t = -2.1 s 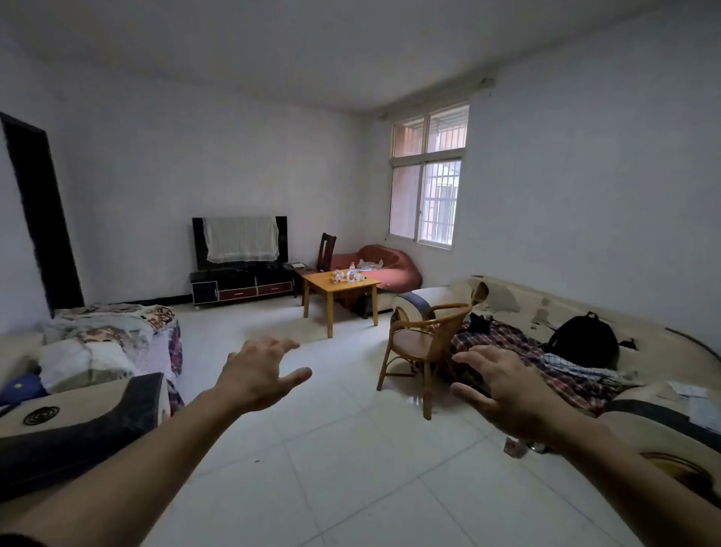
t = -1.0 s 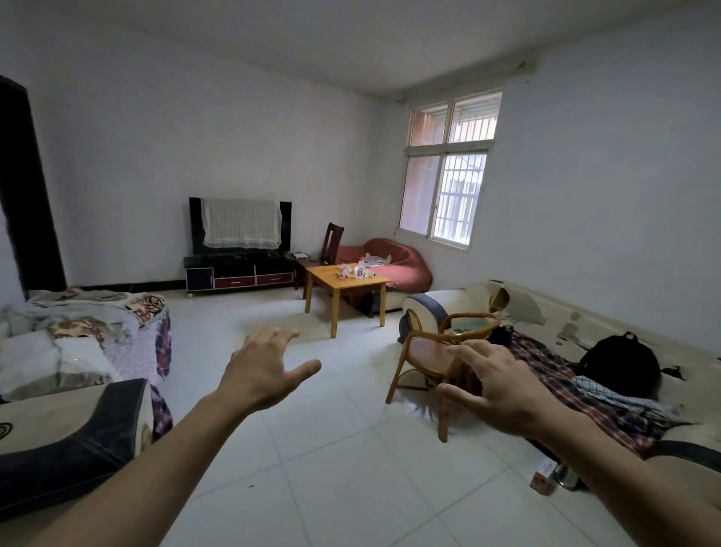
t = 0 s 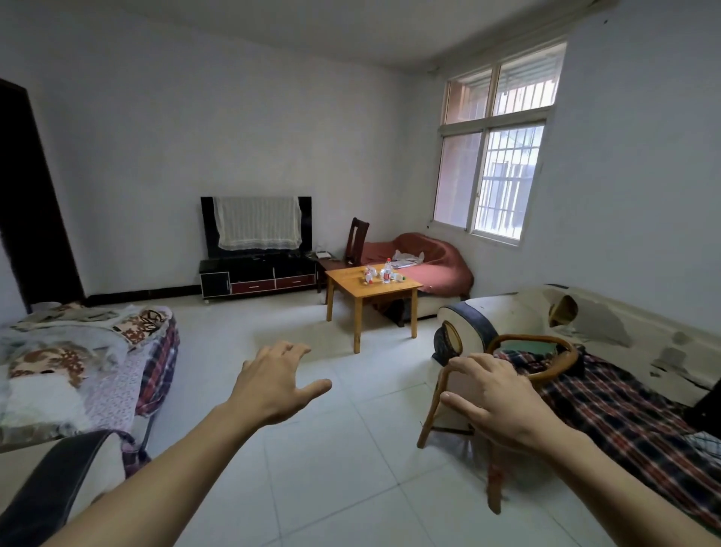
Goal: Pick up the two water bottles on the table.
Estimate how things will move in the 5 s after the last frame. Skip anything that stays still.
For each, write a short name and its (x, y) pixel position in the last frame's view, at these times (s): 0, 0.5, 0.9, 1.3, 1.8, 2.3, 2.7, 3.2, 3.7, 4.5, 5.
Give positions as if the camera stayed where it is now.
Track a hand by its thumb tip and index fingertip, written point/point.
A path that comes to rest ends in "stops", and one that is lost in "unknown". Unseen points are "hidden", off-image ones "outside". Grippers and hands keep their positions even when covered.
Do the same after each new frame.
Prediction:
left hand: (330, 377)/(309, 342) (334, 292)/(324, 279) (366, 273)/(354, 265) (373, 259)/(363, 253) (366, 244)/(360, 238) (375, 242)/(369, 239) (385, 237)/(379, 234) (385, 230)/(380, 226) (386, 231)/(381, 227) (386, 239)/(381, 240) (380, 247)/(375, 249)
right hand: (440, 392)/(447, 354) (406, 294)/(417, 281) (421, 273)/(426, 263) (418, 260)/(422, 251) (397, 243)/(403, 237) (400, 241)/(404, 237) (409, 235)/(411, 230) (407, 226)/(410, 223) (406, 224)/(409, 224) (401, 234)/(402, 234) (392, 242)/(392, 241)

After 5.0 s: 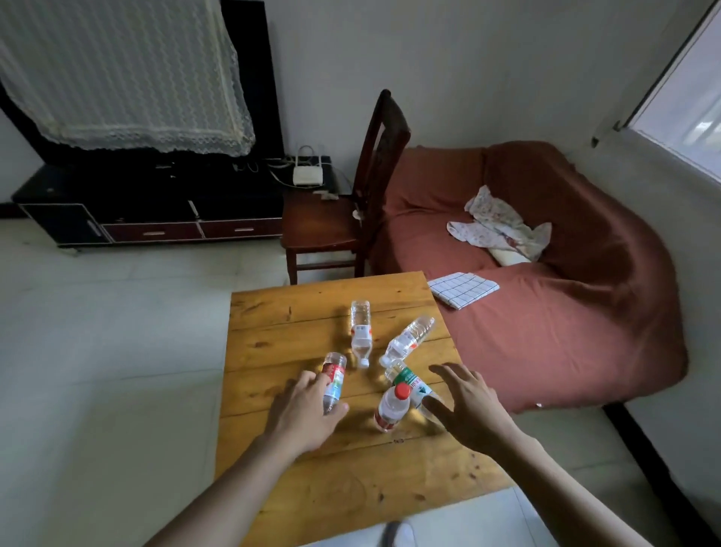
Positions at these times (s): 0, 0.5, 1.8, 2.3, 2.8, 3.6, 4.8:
red-capped water bottle with red label: (332, 381) (332, 381) (329, 393) (326, 390) (330, 392) (333, 397) (349, 416)
left hand: (348, 399)/(330, 381) (341, 419)/(328, 404) (328, 442)/(328, 427) (326, 447)/(329, 432) (325, 400)/(332, 390) (337, 420)/(321, 386) (358, 435)/(345, 403)
right hand: (423, 394)/(429, 361) (402, 415)/(406, 380) (387, 415)/(402, 388) (392, 425)/(408, 397) (387, 415)/(405, 387) (386, 421)/(404, 393) (380, 412)/(395, 387)

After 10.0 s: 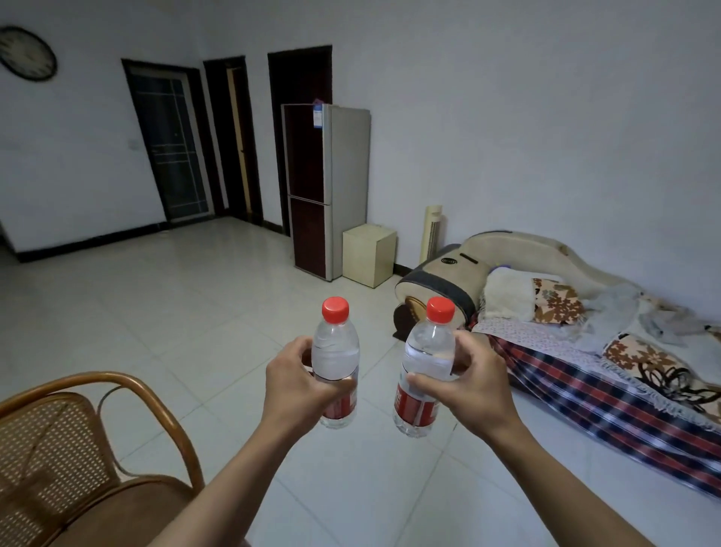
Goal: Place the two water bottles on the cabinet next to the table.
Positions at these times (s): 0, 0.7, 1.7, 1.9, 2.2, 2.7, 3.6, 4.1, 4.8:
red-capped water bottle with red label: (336, 361) (346, 272) (335, 210) (336, 204) (331, 196) (327, 190) (348, 176) (346, 173) (358, 169)
red-capped water bottle with red label: (426, 367) (399, 273) (363, 207) (363, 201) (354, 195) (348, 189) (365, 175) (362, 172) (375, 171)
left hand: (354, 381)/(332, 354) (357, 284)/(344, 269) (341, 216)/(335, 209) (342, 210)/(336, 202) (336, 199)/(332, 195) (330, 194)/(327, 189) (350, 180)/(347, 176) (350, 176)/(346, 172) (361, 170)/(358, 170)
right hand: (410, 381)/(427, 343) (388, 281)/(399, 259) (356, 211)/(365, 201) (357, 203)/(365, 193) (348, 198)/(357, 189) (343, 191)/(351, 184) (362, 177)/(367, 172) (358, 173)/(364, 169) (372, 172)/(378, 170)

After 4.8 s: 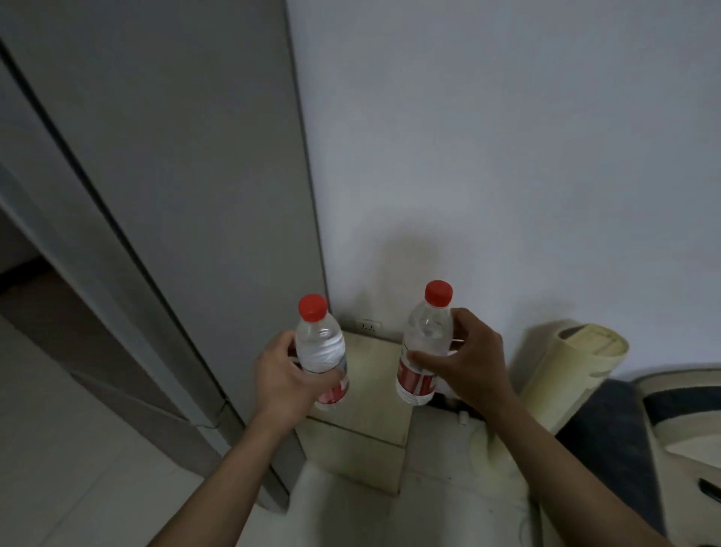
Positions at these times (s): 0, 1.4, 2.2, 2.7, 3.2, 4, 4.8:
red-capped water bottle with red label: (322, 351) (326, 292) (342, 314) (347, 319) (345, 319) (357, 318) (358, 309)
red-capped water bottle with red label: (425, 344) (370, 295) (379, 323) (381, 329) (375, 327) (377, 326) (374, 316)
left hand: (347, 374)/(320, 344) (339, 313)/(325, 300) (352, 329)/(340, 318) (355, 334)/(346, 323) (354, 333)/(344, 321) (363, 336)/(357, 320) (358, 316)/(345, 312)
right hand: (408, 359)/(430, 323) (362, 309)/(375, 288) (370, 334)/(384, 319) (372, 340)/(385, 324) (368, 338)/(380, 321) (370, 337)/(380, 320) (375, 322)/(389, 307)

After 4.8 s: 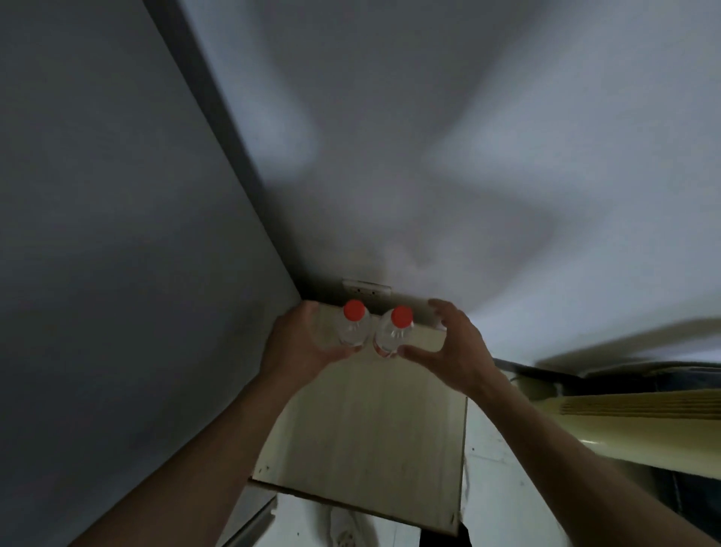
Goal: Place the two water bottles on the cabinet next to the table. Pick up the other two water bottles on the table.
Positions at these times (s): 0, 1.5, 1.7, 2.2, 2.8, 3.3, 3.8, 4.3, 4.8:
left hand: (362, 351)/(329, 316) (529, 127)/(394, 121) unknown

